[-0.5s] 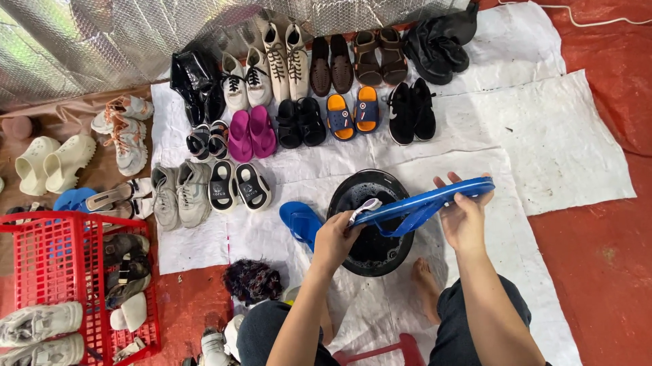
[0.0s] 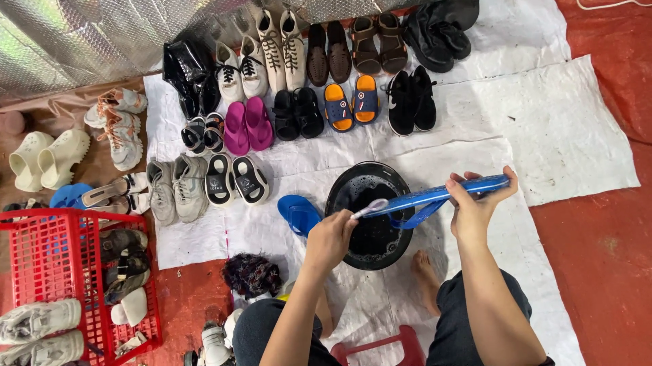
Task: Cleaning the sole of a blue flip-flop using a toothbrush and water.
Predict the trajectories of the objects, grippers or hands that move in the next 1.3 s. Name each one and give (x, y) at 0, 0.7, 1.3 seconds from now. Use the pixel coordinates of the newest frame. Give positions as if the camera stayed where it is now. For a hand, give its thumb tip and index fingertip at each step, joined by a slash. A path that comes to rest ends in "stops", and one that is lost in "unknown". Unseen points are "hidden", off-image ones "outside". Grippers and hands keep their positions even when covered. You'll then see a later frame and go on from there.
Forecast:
white toothbrush: (365, 210) (391, 212) (363, 199)
left hand: (356, 219)/(352, 222) (380, 223)/(370, 228) (362, 216)/(353, 223)
right hand: (444, 178)/(507, 169) (435, 182)/(490, 182) (448, 179)/(502, 188)

